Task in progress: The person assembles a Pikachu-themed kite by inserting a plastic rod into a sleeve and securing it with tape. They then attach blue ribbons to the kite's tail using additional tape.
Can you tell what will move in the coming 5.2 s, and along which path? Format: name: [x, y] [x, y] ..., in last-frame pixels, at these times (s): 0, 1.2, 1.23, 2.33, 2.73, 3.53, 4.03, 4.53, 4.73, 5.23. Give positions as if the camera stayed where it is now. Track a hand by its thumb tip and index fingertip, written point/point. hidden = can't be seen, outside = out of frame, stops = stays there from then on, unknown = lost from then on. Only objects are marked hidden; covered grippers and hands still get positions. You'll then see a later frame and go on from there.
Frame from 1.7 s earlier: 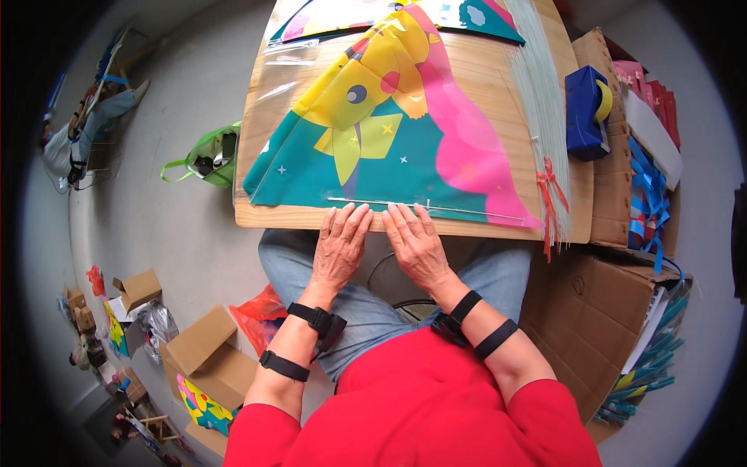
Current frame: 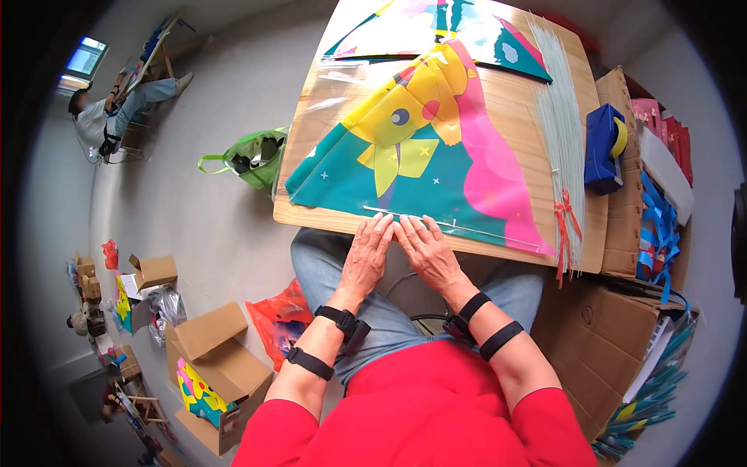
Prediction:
Pikachu kite: [420, 161] [422, 159] [422, 158] [541, 173] [524, 138] [537, 106] [451, 154] [423, 173] [426, 174] [430, 179]
left hand: [381, 249]/[392, 222] [379, 261]/[388, 233] [382, 263]/[393, 234] [315, 113]/[321, 105] [292, 43]/[301, 37] outside [342, 277]/[356, 272] [411, 286]/[412, 279] [417, 279]/[418, 271] [409, 271]/[415, 271]
right hand: [407, 247]/[399, 223] [482, 258]/[486, 234] [484, 258]/[486, 236] [716, 197]/[712, 160] [725, 172]/[720, 144] unknown

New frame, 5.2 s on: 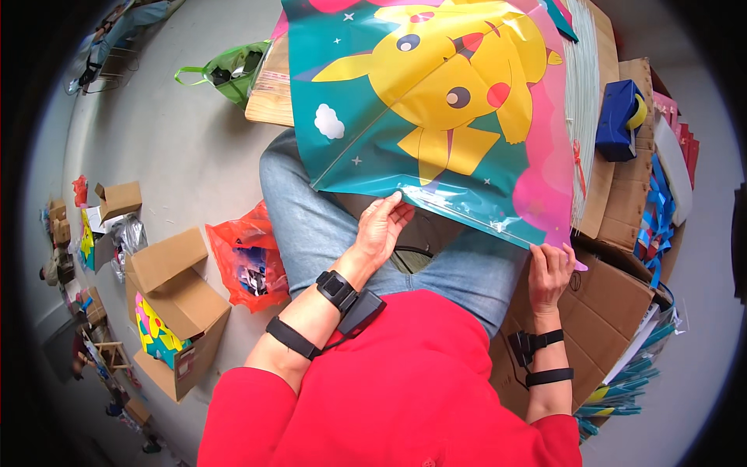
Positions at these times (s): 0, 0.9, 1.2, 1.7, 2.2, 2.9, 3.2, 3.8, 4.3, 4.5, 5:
Pikachu kite: [434, 93] [441, 63] [435, 65] [424, 75] [432, 78] [434, 75] [437, 60] outside outside [504, 38] [449, 68]
left hand: [394, 191]/[401, 193] [365, 118]/[372, 121] [340, 122]/[344, 117] [345, 168]/[344, 187] [379, 168]/[399, 155] [379, 166]/[398, 154] [365, 162]/[380, 154] [275, 95]/[195, 94] [190, 19]/[197, 16] [224, 16]/[230, 2] [241, 33]/[239, 18]
right hand: [538, 253]/[536, 245] [548, 199]/[548, 188] [546, 212]/[545, 203] [533, 213]/[536, 198] [429, 184]/[422, 163] [438, 189]/[430, 169] [487, 201]/[487, 179] unknown

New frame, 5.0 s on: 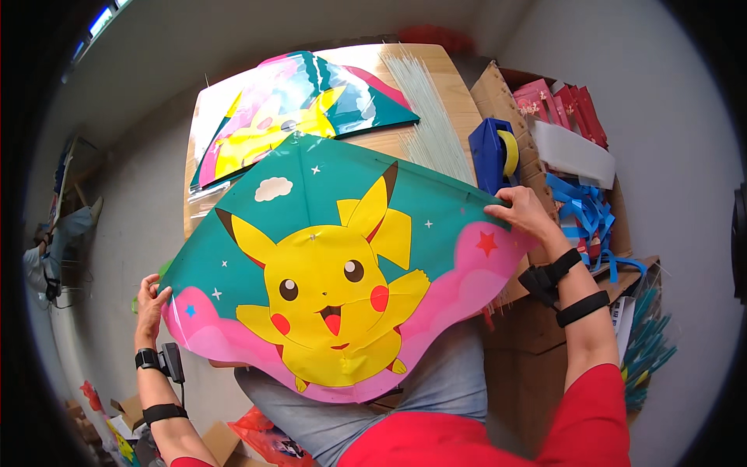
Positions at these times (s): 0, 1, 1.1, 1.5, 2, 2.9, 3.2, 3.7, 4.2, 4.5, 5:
Pikachu kite: [321, 263] [337, 255] [337, 254] [338, 256] [348, 259] [373, 261] [394, 251] [413, 247] [332, 263] [319, 247] [363, 225]
left hand: [167, 291]/[157, 273] [312, 316]/[299, 279] [315, 318]/[307, 280] [307, 311]/[295, 274] [301, 337]/[284, 306] [443, 286]/[460, 243] [481, 281]/[487, 237] [483, 284]/[489, 239] [323, 306]/[321, 272] [307, 323]/[291, 293] [341, 310]/[332, 280]
right hand: [488, 211]/[494, 203] [417, 254]/[439, 223] [433, 250]/[455, 223] [440, 249]/[456, 220] [514, 248]/[523, 238] [510, 253]/[510, 248] [508, 249]/[508, 255] [514, 252]/[515, 254] [449, 301]/[457, 272] [373, 271]/[369, 242] [499, 260]/[508, 248]

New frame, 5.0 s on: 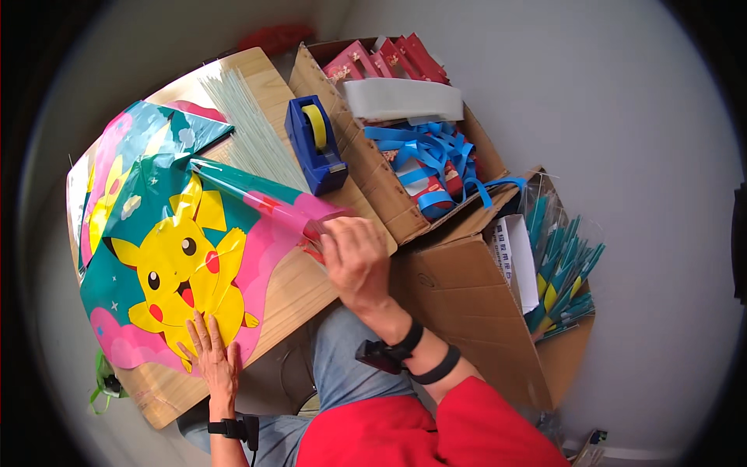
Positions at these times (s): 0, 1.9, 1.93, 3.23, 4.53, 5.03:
Pikachu kite: [181, 251] [171, 300] [171, 300] [174, 258] [194, 269] [194, 269]
blue ribbon strip: hidden [331, 366] [330, 365] [301, 335] [258, 341] [257, 339]
left hand: [227, 339]/[204, 313] [314, 356]/[318, 340] [313, 356]/[316, 342] [249, 321]/[233, 291] [257, 369]/[256, 345] [258, 371]/[258, 345]
right hand: [326, 235]/[331, 219] [324, 384]/[338, 383] [322, 385]/[336, 383] [295, 349]/[295, 331] [275, 347]/[250, 332] [277, 345]/[250, 331]

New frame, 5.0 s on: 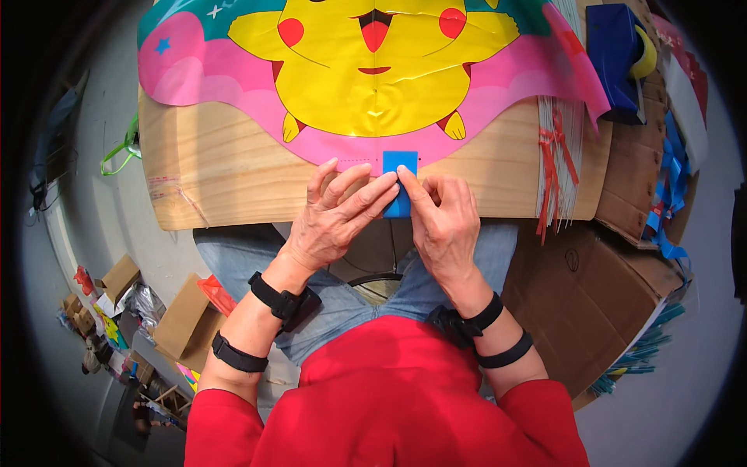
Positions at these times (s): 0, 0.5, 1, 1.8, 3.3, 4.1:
left hand: [363, 216]/[395, 189] [372, 212]/[394, 184] [373, 213]/[393, 184] [373, 212]/[394, 183] [369, 196]/[397, 157] [378, 200]/[397, 161]
right hand: [418, 204]/[404, 168] [420, 204]/[403, 170] [420, 205]/[403, 171] [422, 204]/[405, 170] [540, 222]/[540, 210] [419, 186]/[410, 160]

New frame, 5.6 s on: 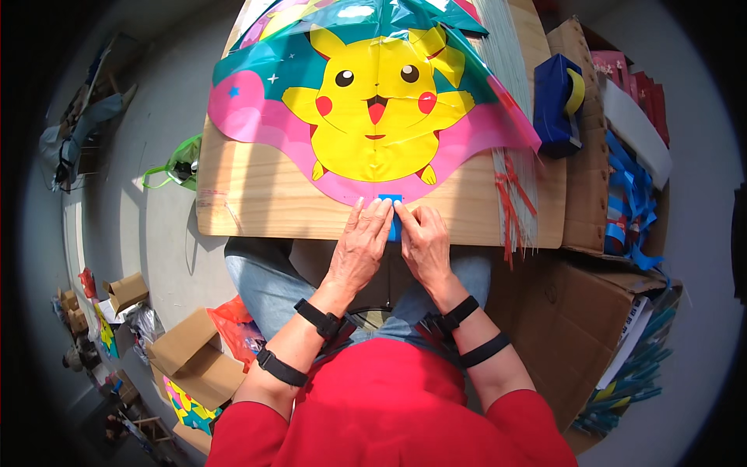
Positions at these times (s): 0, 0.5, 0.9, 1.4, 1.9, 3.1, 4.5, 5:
piece of clear tape: hidden hidden hidden hidden hidden [563, 172] [399, 199] [395, 200]
left hand: [379, 240]/[389, 207] [377, 240]/[391, 206] [376, 238]/[390, 206] [364, 244]/[387, 208] [364, 241]/[383, 206] [370, 243]/[386, 206] [378, 246]/[395, 209] [379, 246]/[396, 208]
right hand: [404, 228]/[398, 204] [406, 230]/[399, 204] [404, 225]/[399, 204] [478, 200]/[479, 190] [559, 126]/[564, 138] [571, 171]/[564, 170] [413, 197]/[399, 192] [411, 201]/[398, 194]

